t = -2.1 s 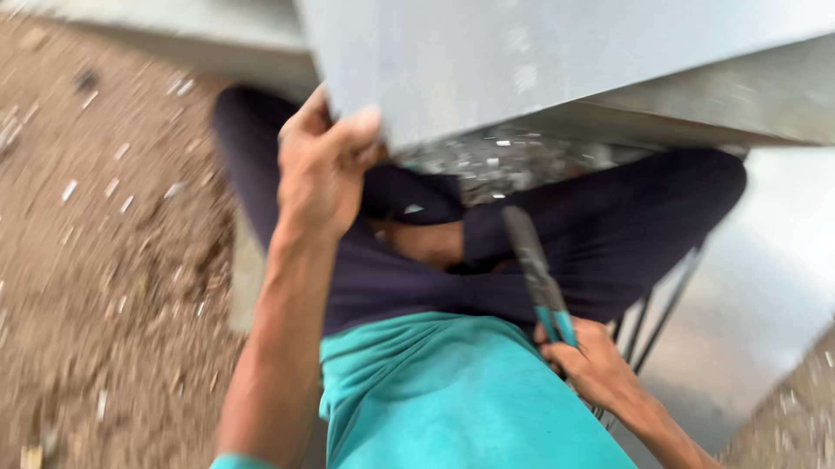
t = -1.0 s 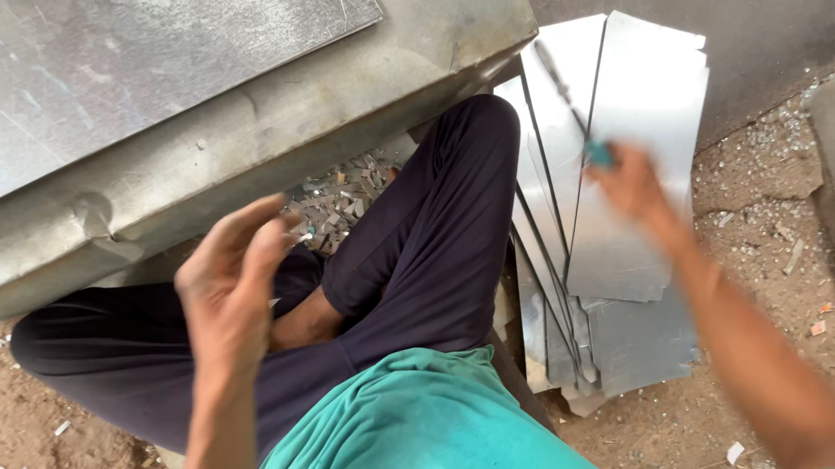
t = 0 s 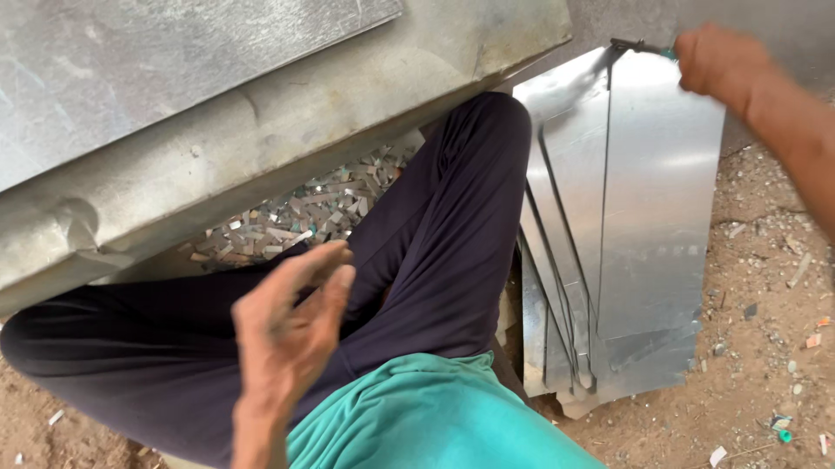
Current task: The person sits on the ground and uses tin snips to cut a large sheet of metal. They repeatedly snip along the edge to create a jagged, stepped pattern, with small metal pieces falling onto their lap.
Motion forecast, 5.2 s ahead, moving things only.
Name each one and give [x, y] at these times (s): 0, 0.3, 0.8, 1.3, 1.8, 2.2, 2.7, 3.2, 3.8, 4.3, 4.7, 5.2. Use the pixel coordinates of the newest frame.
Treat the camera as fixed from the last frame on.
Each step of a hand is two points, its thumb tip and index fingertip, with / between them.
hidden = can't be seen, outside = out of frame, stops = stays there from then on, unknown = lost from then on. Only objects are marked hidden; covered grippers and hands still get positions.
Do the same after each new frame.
tin snips with teal handles: [646, 48] [657, 125] [436, 349] [334, 352] [321, 342] [319, 356] [383, 320] [382, 307] [399, 308] [386, 307] [374, 298] [366, 307]
galvanized metal sheet: [656, 202] [617, 219] stops
galvanized metal sheet: [130, 59] [130, 59] [152, 123] [222, 166] [237, 216] [237, 246] [210, 299] [195, 302] [129, 300] [232, 260] [213, 276] [241, 266]
left hand: [343, 273]/[336, 245] outside outside [166, 368]/[166, 335] [166, 369]/[163, 333] [95, 341]/[154, 345] [296, 292]/[303, 277] [306, 295]/[313, 277] [265, 295]/[267, 284] [305, 271]/[317, 254] [317, 259]/[321, 240] [291, 259]/[307, 243]
right hand: [685, 82]/[688, 71] [653, 174]/[659, 160] [451, 414]/[438, 405] [382, 421]/[350, 378] [358, 403]/[351, 385] [355, 399]/[354, 394] [401, 408]/[380, 354] [399, 384]/[385, 365] [408, 364]/[407, 356] [386, 394]/[368, 366] [380, 376]/[370, 364] [369, 386]/[355, 370]

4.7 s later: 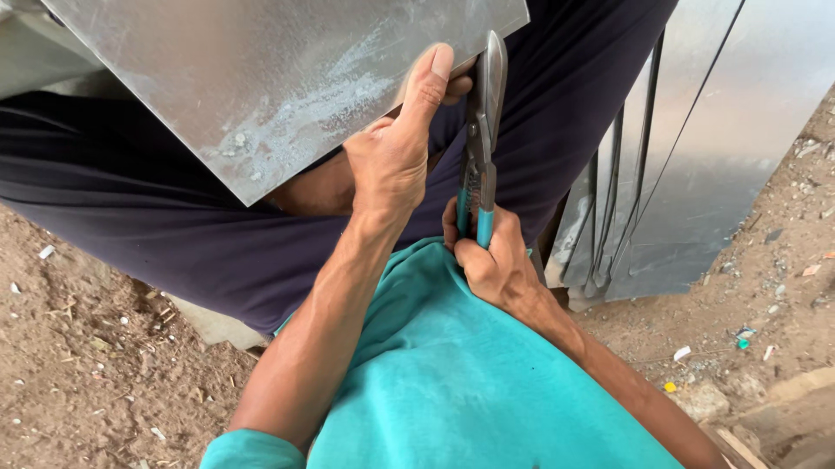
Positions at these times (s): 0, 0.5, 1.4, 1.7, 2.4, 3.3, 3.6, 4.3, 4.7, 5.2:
tin snips with teal handles: [481, 156] [475, 163] [380, 175] [484, 171] [392, 211] [495, 221] [495, 224] [415, 188] [409, 182] [463, 195]
galvanized metal sheet: [274, 65] [307, 68] [172, 88] [228, 70] [356, 70] outside outside [321, 18] [313, 61] [344, 17]
left hand: [443, 74]/[443, 52] [427, 54]/[437, 44] [222, 211]/[157, 146] [305, 176]/[296, 132] [255, 179]/[251, 156] [404, 66]/[416, 71] [257, 149]/[267, 135] [229, 217]/[217, 192] [236, 221]/[191, 226] [64, 88]/[131, 64]
right hand: [469, 251]/[453, 235] [452, 259]/[431, 239] [442, 246]/[422, 223] [517, 248]/[502, 229] [441, 295]/[413, 265] [511, 285]/[507, 273] [522, 279]/[522, 278] [483, 243]/[442, 213] [490, 229]/[455, 202] [519, 228]/[519, 221]

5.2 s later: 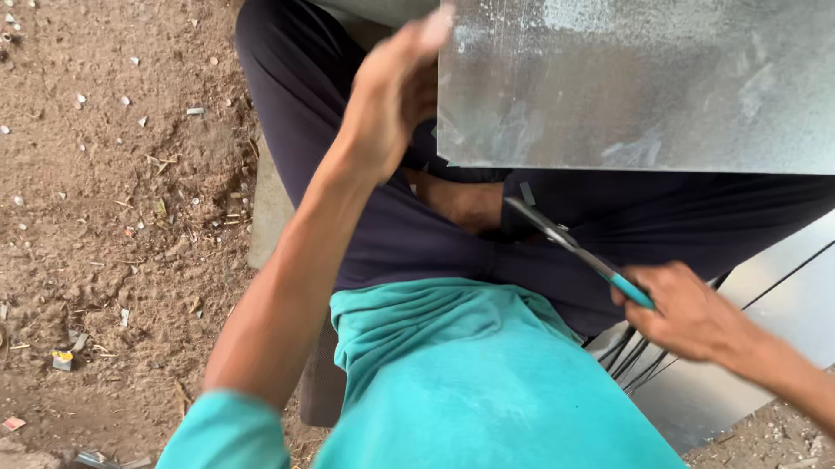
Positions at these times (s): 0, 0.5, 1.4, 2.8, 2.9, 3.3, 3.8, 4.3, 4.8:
tin snips with teal handles: [581, 254] [612, 288] [585, 243] [606, 257] [586, 235] [564, 213] [577, 214] [584, 231] [639, 233]
galvanized metal sheet: [639, 78] [630, 67] [660, 121] [577, 70] [575, 75] [578, 73] [594, 72] [576, 80] [531, 4]
left hand: [430, 37]/[465, 43] [628, 125]/[638, 133] [597, 29]/[554, 81] [525, 102]/[506, 86] [509, 149]/[501, 139] [499, 158]/[500, 159] [511, 175]/[513, 177] [477, 156]/[472, 141] [620, 108]/[608, 95]
right hand: [627, 301]/[622, 297] [620, 349]/[610, 351] [579, 305]/[565, 300] [612, 325]/[588, 291] [609, 317]/[573, 267] [600, 293]/[557, 240] [605, 284]/[584, 268] [610, 296]/[605, 292] [598, 303]/[580, 262]

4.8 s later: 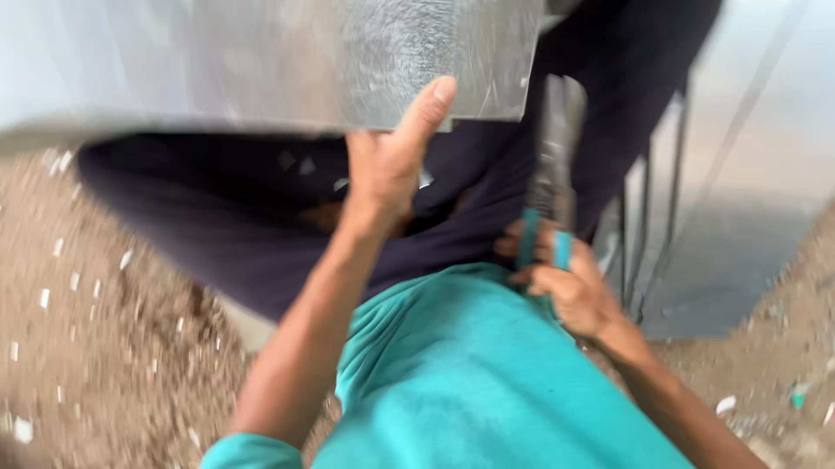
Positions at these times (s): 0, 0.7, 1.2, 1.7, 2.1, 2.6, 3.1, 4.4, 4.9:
tin snips with teal handles: [553, 189] [557, 173] [546, 232] [520, 189] [531, 224] [532, 241] [550, 236] [507, 250] [509, 236]
galvanized metal sheet: [274, 59] [313, 50] [296, 63] [293, 74] [305, 84] [351, 99] [371, 77] outside outside
left hand: [442, 97]/[433, 82] [550, 108]/[538, 90] [494, 119]/[473, 89] [499, 121]/[481, 124] [517, 124]/[493, 101] [403, 209]/[364, 140] [390, 176]/[399, 164] [546, 255]/[555, 203] outside
right hand: [537, 281]/[512, 240] [536, 266]/[515, 244] [538, 309]/[508, 258] [520, 280]/[502, 250] [528, 300]/[515, 283] [564, 300]/[560, 303] [578, 301]/[563, 285] [544, 309]/[541, 307] [524, 288]/[513, 288]

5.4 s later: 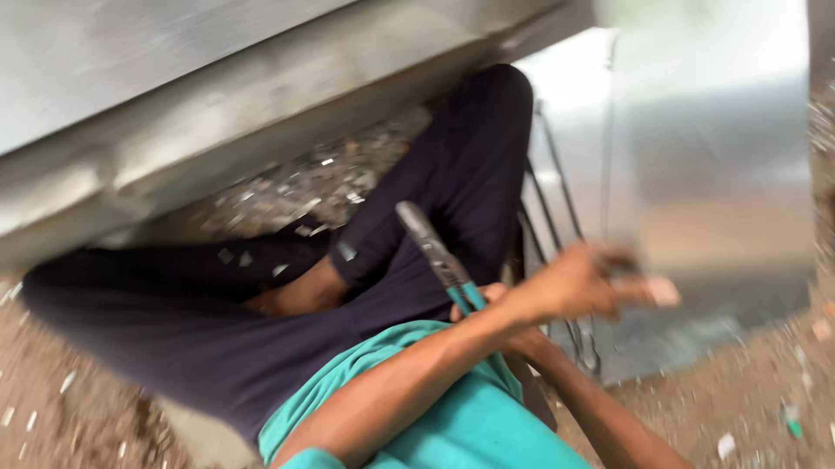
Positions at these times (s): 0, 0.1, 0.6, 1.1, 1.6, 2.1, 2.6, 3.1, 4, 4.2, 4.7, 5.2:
tin snips with teal handles: [444, 263] [438, 257] [453, 250] [395, 274] [366, 233] [407, 217] [473, 247] [403, 228] [469, 240] [461, 234] [468, 219] [423, 245]
galvanized metal sheet: [711, 163] [690, 159] [635, 201] stops
galvanized metal sheet: [111, 46] [111, 46] [294, 38] [260, 128] [251, 147] [250, 158] [325, 135] [350, 136] [260, 163] [267, 162] [264, 168] [286, 149]
left hand: [657, 289]/[641, 257] [608, 295]/[611, 259] [157, 163]/[117, 136] [224, 277]/[233, 262] [236, 292]/[221, 300] [213, 290]/[211, 279] [297, 167]/[334, 181] [282, 206]/[292, 198] [369, 167]/[381, 167] [407, 158]/[416, 149] [410, 158]/[416, 151] [274, 210]/[250, 180]
right hand: [473, 324]/[464, 323] [468, 322]/[458, 321] [482, 307]/[476, 309] [444, 332]/[420, 317] [414, 261]/[399, 240] [452, 202]/[459, 204] [495, 301]/[498, 304] [443, 279]/[432, 269] [467, 315]/[450, 293] [462, 304]/[449, 282] [470, 285]/[459, 284] [452, 299]/[433, 279]

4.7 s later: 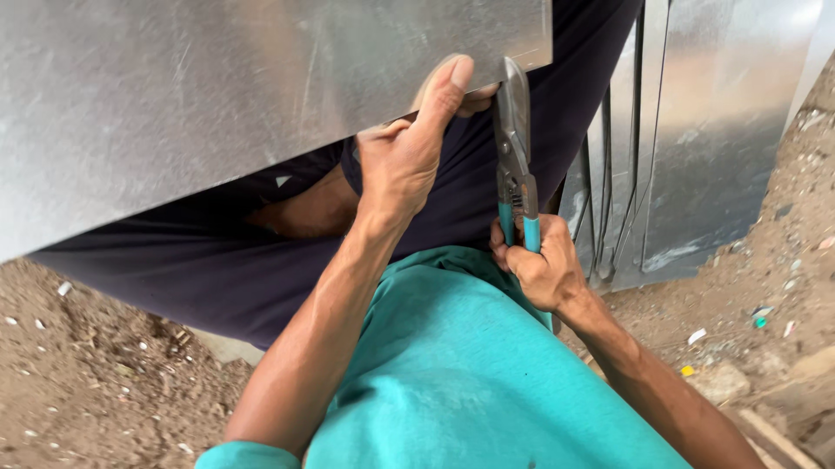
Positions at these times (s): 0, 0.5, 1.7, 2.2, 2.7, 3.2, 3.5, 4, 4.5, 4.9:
tin snips with teal handles: [517, 167] [460, 203] [412, 184] [465, 196] [508, 186] [530, 167] [505, 167] [498, 197] [500, 202] [441, 217]
galvanized metal sheet: [228, 85] [244, 80] [211, 136] [261, 83] [200, 16] [218, 4] outside [167, 87] [125, 11] [229, 9]
left hand: [462, 85]/[462, 67] [267, 176]/[217, 120] [248, 221]/[235, 158] [267, 183]/[252, 185] [488, 114]/[485, 105] [516, 109]/[509, 110] [448, 134]/[427, 124] [437, 140]/[427, 125] [496, 182]/[486, 105] [81, 165]/[123, 152]
right hand: [515, 253]/[498, 248] [500, 278]/[468, 243] [466, 241]/[456, 233] [491, 269]/[488, 269] [494, 283]/[463, 234] [510, 261]/[493, 255] [551, 240]/[552, 223] [519, 270]/[510, 267] [514, 268]/[509, 262] [474, 296]/[454, 275]

